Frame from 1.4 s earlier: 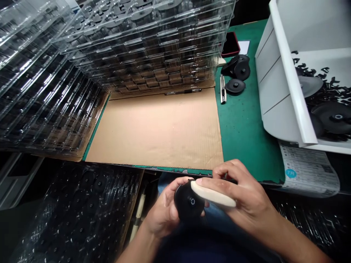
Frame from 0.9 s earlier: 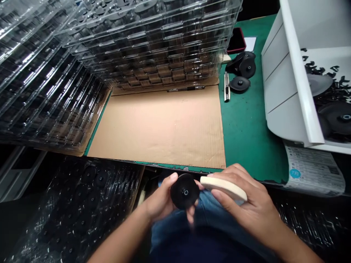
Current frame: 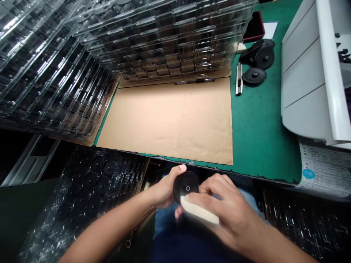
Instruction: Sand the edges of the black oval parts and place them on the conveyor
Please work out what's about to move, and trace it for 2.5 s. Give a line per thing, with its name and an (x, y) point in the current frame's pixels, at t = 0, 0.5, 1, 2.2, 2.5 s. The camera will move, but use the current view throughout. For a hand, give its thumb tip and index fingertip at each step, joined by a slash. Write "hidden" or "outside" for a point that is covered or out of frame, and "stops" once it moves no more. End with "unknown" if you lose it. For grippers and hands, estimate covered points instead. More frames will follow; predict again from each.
cream oval sanding pad: (200, 210) (236, 184) (204, 210) (228, 200) (238, 198)
black oval plastic part: (186, 188) (185, 184) (193, 174) (193, 196) (199, 198)
left hand: (182, 163)/(191, 199) (177, 162)/(203, 185) (197, 187)/(191, 155) (175, 188)/(199, 173) (180, 189)/(194, 167)
right hand: (199, 206)/(186, 199) (224, 182)/(217, 176) (185, 216)/(195, 160) (208, 199)/(208, 202) (218, 195)/(209, 192)

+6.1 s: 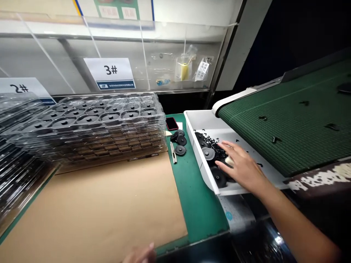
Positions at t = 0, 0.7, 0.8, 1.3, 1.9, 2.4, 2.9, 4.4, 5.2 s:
cream oval sanding pad: (229, 161) (206, 246) outside (200, 239) outside outside outside outside outside
black oval plastic part: hidden (184, 245) outside outside outside outside outside outside outside
right hand: (219, 163)/(216, 148) outside/(188, 219) outside/(168, 239) (193, 230)/(182, 223) outside/(167, 256) outside/(167, 258) outside outside outside

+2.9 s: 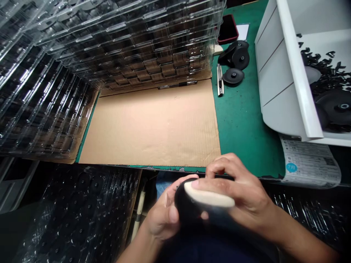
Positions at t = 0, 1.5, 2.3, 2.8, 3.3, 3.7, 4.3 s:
cream oval sanding pad: (209, 196) (204, 209) (199, 209) (240, 199) (216, 197) (214, 192) (211, 218)
black oval plastic part: (189, 203) (183, 183) (183, 185) (185, 191) (187, 197) (188, 204) (188, 190)
left hand: (180, 217)/(197, 178) (181, 207)/(177, 166) (180, 210)/(177, 169) (170, 198)/(191, 170) (159, 180)/(196, 198) (179, 234)/(184, 174) (182, 214)/(182, 170)
right hand: (208, 192)/(193, 184) (192, 208)/(183, 193) (189, 211)/(179, 197) (224, 196)/(218, 177) (207, 207)/(198, 197) (209, 197)/(197, 185) (200, 218)/(190, 204)

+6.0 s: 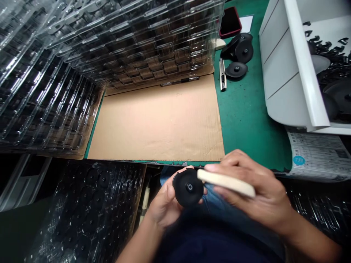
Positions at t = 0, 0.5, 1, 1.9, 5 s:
cream oval sanding pad: (227, 183) (212, 209) (217, 223) (229, 206) hidden
black oval plastic part: (188, 187) (190, 181) (180, 190) (192, 200) outside
left hand: (175, 189)/(192, 170) (184, 193)/(184, 164) (162, 189)/(183, 169) (169, 195)/(192, 176) outside
right hand: (213, 185)/(204, 168) (197, 206)/(190, 166) (208, 212)/(179, 202) (205, 200)/(201, 198) unknown

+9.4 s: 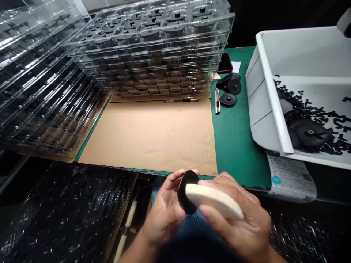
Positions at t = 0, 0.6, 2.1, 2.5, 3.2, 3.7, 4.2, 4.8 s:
cream oval sanding pad: (214, 200) (204, 211) (218, 193) (214, 191) (205, 223) (218, 204) (208, 202) (240, 197)
black oval plastic part: (189, 192) (186, 186) (194, 201) (187, 195) (186, 196) (189, 207) (191, 209) (193, 195)
left hand: (184, 210)/(184, 172) (184, 201)/(184, 170) (169, 183)/(199, 187) (179, 231)/(183, 173) (175, 224)/(180, 174) (170, 209)/(194, 184) (175, 216)/(194, 185) (183, 206)/(192, 175)
right hand: (198, 206)/(199, 188) (194, 209)/(185, 197) (207, 200)/(199, 190) (205, 197)/(199, 184) (200, 221)/(190, 206) (216, 199)/(202, 187) (209, 197)/(193, 189) (225, 193)/(216, 187)

